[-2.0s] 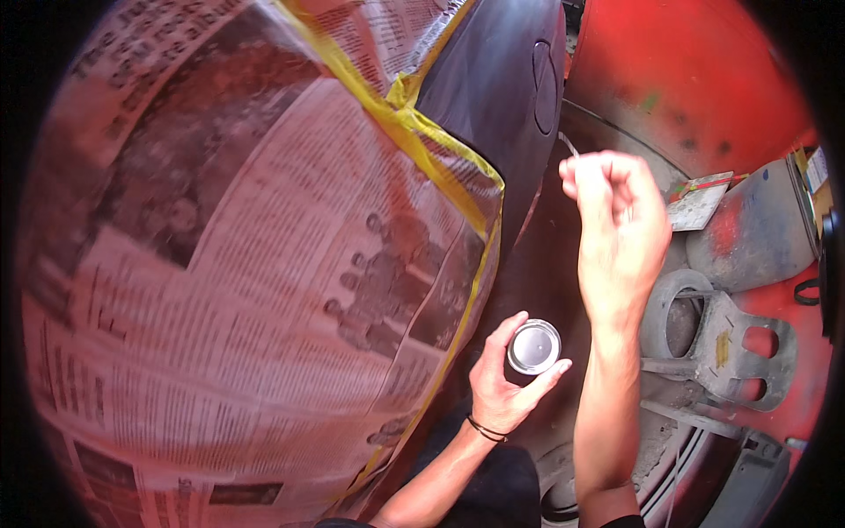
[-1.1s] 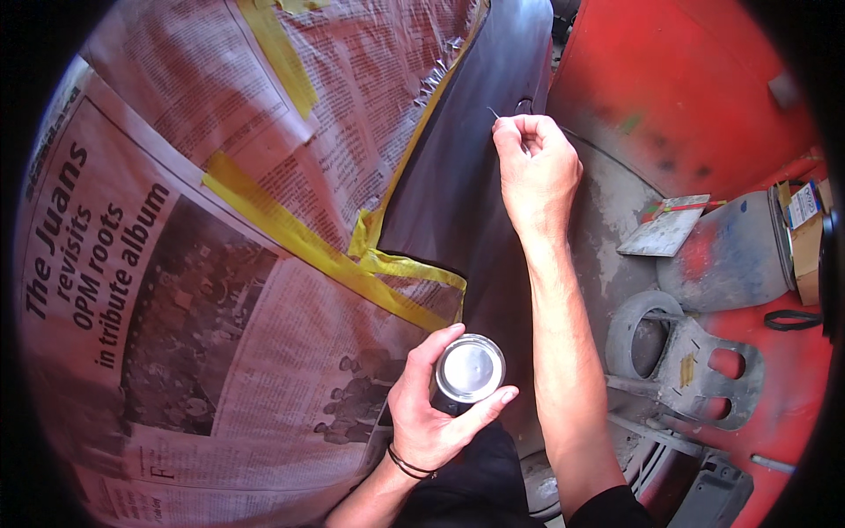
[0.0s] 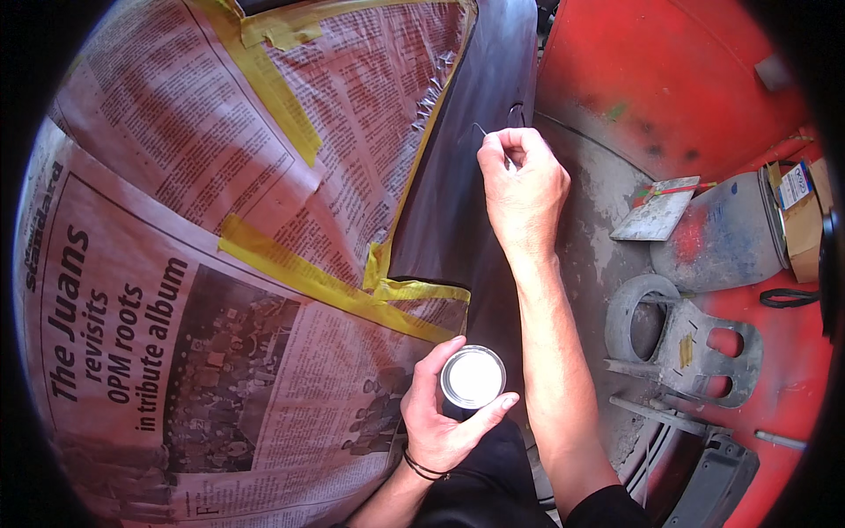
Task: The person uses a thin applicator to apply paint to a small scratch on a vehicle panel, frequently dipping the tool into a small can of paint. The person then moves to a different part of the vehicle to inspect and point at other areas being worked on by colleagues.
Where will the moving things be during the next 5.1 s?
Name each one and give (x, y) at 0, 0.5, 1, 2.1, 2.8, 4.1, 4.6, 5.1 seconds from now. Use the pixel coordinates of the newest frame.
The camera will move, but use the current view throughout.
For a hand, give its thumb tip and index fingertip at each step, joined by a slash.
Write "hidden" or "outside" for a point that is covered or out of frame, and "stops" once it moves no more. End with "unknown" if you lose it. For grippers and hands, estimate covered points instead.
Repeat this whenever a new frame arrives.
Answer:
thin paint applicator with white handle: (485, 133) (484, 134) (483, 137) (539, 285) (531, 370) (482, 132) (480, 131) (481, 125)
right hand: (492, 142)/(496, 147) (492, 143)/(496, 147) (489, 146)/(494, 151) (562, 290)/(564, 284) (532, 374)/(536, 363) (487, 141)/(491, 145) (485, 140)/(490, 144) (487, 134)/(490, 138)

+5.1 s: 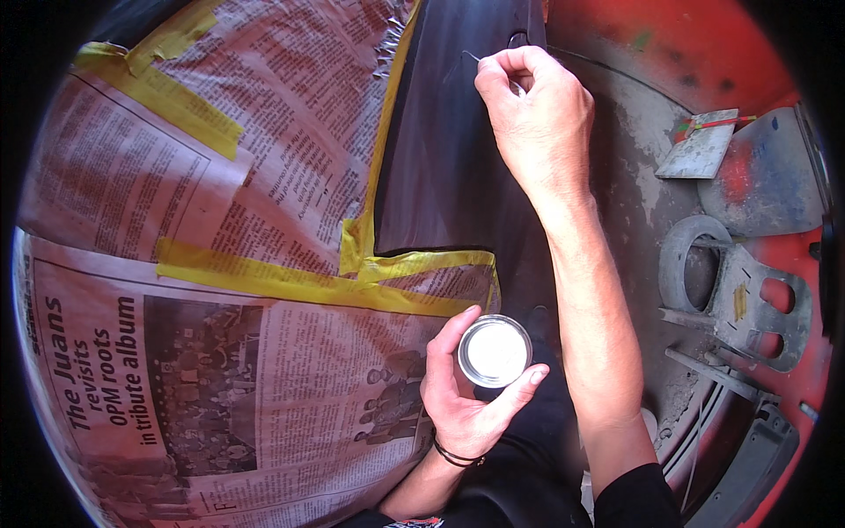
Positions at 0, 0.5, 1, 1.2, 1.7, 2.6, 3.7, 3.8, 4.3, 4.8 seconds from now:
small round metal paint tin: (495, 351) (492, 345) (478, 334) (484, 329) (556, 472) outside (537, 497) (547, 489) (570, 453) (551, 438)
thin paint applicator with white handle: (478, 59) (475, 59) (626, 160) (660, 320) (590, 512) outside outside outside (573, 519) (586, 502)
left hand: (542, 372)/(470, 310) (538, 363)/(466, 304) (517, 344)/(456, 296) (516, 335)/(473, 292) (573, 485)/(564, 453) outside/(558, 519) (548, 512)/(542, 485) (557, 510)/(547, 472) (584, 479)/(573, 433) (579, 451)/(552, 416)
right hand: (487, 68)/(494, 73) (485, 67)/(493, 73) (631, 177)/(624, 172) (658, 336)/(657, 324) (583, 519)/(586, 513) outside outside outside (572, 527)/(571, 522) (588, 510)/(586, 506)

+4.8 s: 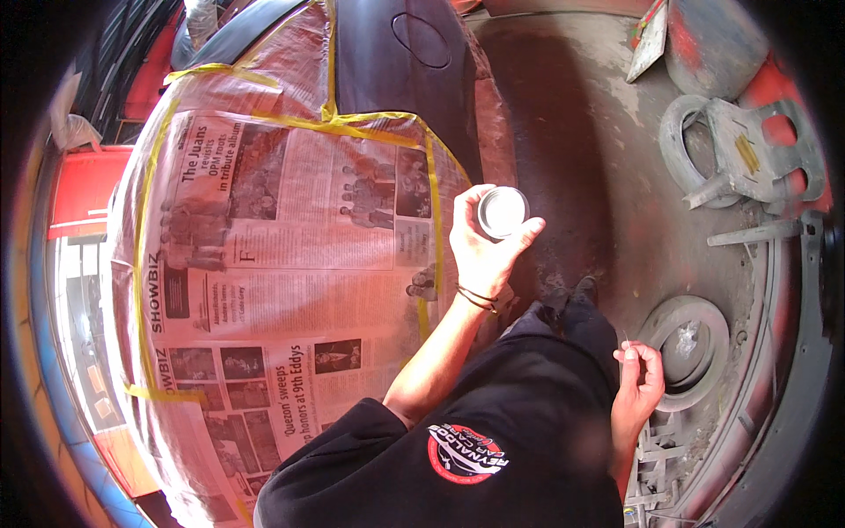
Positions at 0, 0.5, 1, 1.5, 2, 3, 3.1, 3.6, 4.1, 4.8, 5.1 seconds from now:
small round metal paint tin: (503, 213) (483, 175) (467, 140) (452, 139) (431, 171) (416, 192) stops
thin paint applicator with white handle: (626, 342) (576, 187) (484, 132) (466, 117) (440, 105) (399, 60) stops
left hand: (541, 224)/(492, 192) (520, 179)/(467, 156) (498, 146)/(448, 126) (483, 141)/(432, 126) (467, 175)/(410, 155) (456, 202)/(397, 173) stops
right hand: (632, 351)/(629, 348) (591, 197)/(593, 188) (480, 131)/(482, 120) (462, 120)/(463, 108) (449, 105)/(453, 103) (403, 62)/(409, 63) stops

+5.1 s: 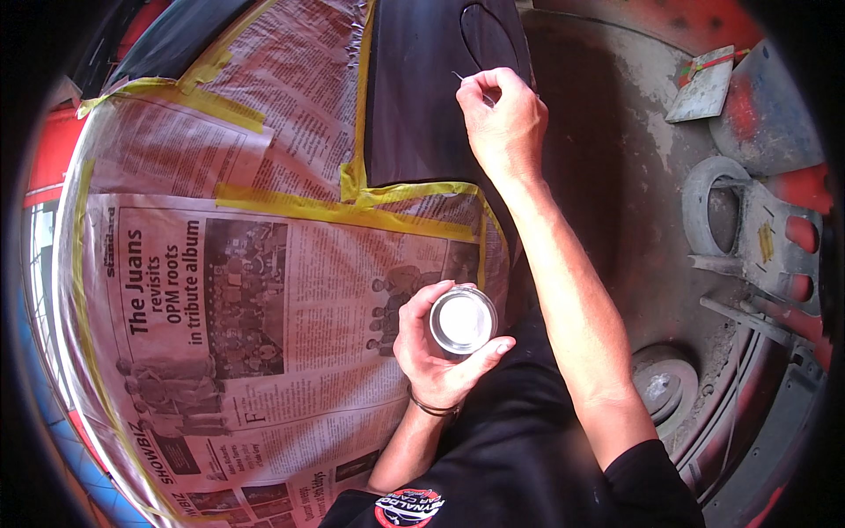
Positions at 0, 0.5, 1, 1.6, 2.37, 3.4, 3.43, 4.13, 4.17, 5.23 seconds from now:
small round metal paint tin: (463, 321) (444, 322) (420, 270) (414, 274) (403, 275) (428, 277) (422, 276) (428, 324) (429, 327) (437, 340)
thin paint applicator with white handle: (462, 79) (569, 147) (594, 398) (560, 437) (549, 443) (558, 435) (559, 434) (502, 213) (495, 200) (569, 284)
left hand: (512, 346)/(442, 284) (489, 347)/(419, 279) (407, 296)/(417, 259) (406, 298)/(412, 257) (392, 308)/(405, 248) (429, 304)/(431, 253) (423, 304)/(426, 250) (430, 377)/(417, 272) (433, 380)/(420, 273) (450, 407)/(410, 282)
right hand: (466, 84)/(474, 85) (574, 161)/(576, 157) (594, 401)/(594, 401) (558, 433)/(558, 432) (549, 439)/(549, 438) (554, 437)/(554, 438) (555, 435)/(556, 436) (508, 224)/(513, 220) (502, 213)/(508, 209) (579, 264)/(576, 263)

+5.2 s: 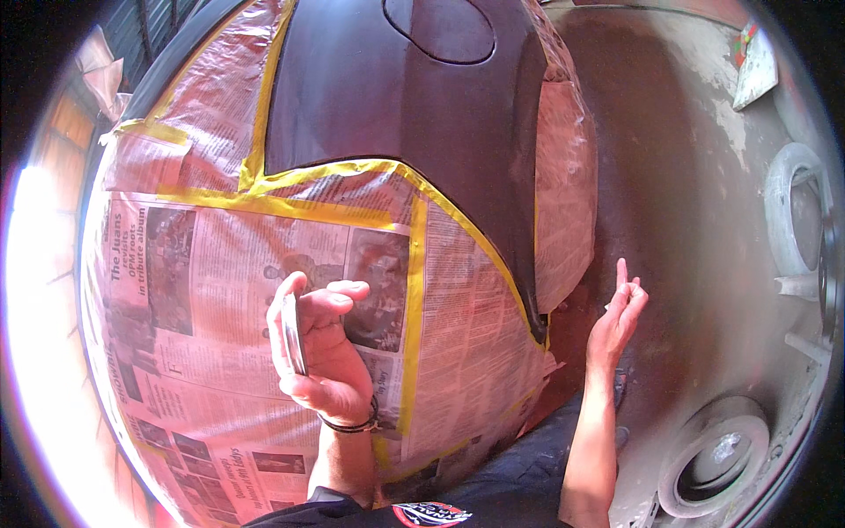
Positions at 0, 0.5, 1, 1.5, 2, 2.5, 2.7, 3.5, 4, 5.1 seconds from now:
small round metal paint tin: (293, 334) (302, 341) (307, 342) (303, 348) (310, 349) (311, 352) (314, 354) (195, 254) (132, 129) (131, 127)
thin paint applicator with white handle: (607, 309) (421, 185) (417, 93) (420, 172) (419, 141) (333, 175) (408, 156) (492, 91) (521, 51) outside
left hand: (272, 409)/(292, 270) (297, 419)/(306, 276) (300, 437)/(313, 281) (294, 447)/(305, 286) (319, 439)/(307, 292) (327, 442)/(311, 294) (318, 438)/(312, 297) (145, 310)/(219, 211) (105, 136)/(142, 126) (120, 125)/(148, 125)
right hand: (621, 281)/(619, 280) (427, 193)/(430, 190) (422, 103)/(433, 102) (425, 172)/(431, 172) (423, 144)/(432, 146) (347, 168)/(355, 168) (412, 159)/(420, 150) (500, 93)/(506, 94) (519, 46)/(531, 56) outside

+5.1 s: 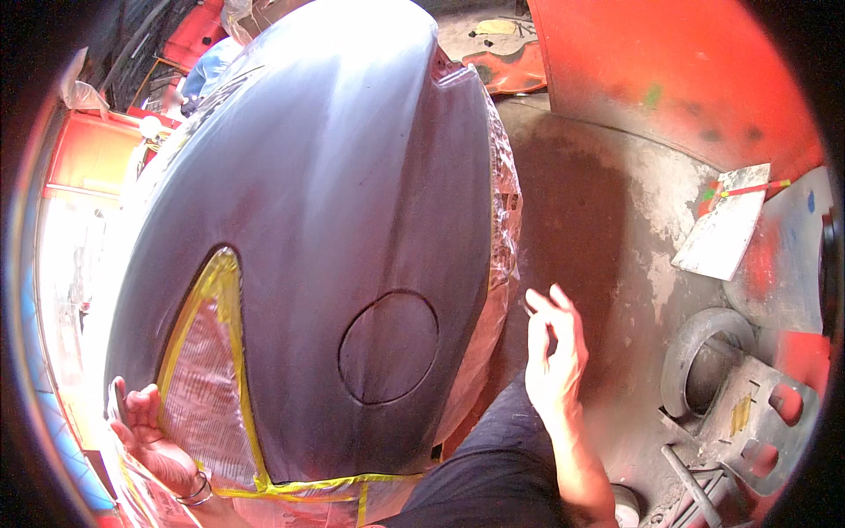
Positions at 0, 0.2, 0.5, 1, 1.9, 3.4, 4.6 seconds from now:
small round metal paint tin: (114, 403) (120, 359) (277, 194) (488, 65) (512, 98) (523, 138) (530, 146)
thin paint applicator with white handle: (531, 314) (538, 214) (540, 126) (534, 34) (471, 13) (441, 23) (562, 71)
left hand: (111, 420)/(119, 380) (117, 375)/(130, 326) (318, 188)/(259, 177) (525, 71)/(457, 47) (547, 101)/(482, 82) (557, 139)/(497, 122) (566, 154)/(504, 123)
right hand: (536, 320)/(540, 312) (547, 223)/(548, 211) (548, 135)/(550, 128) (529, 44)/(526, 33) (474, 16)/(474, 11) (430, 25)/(434, 22) (551, 70)/(551, 68)

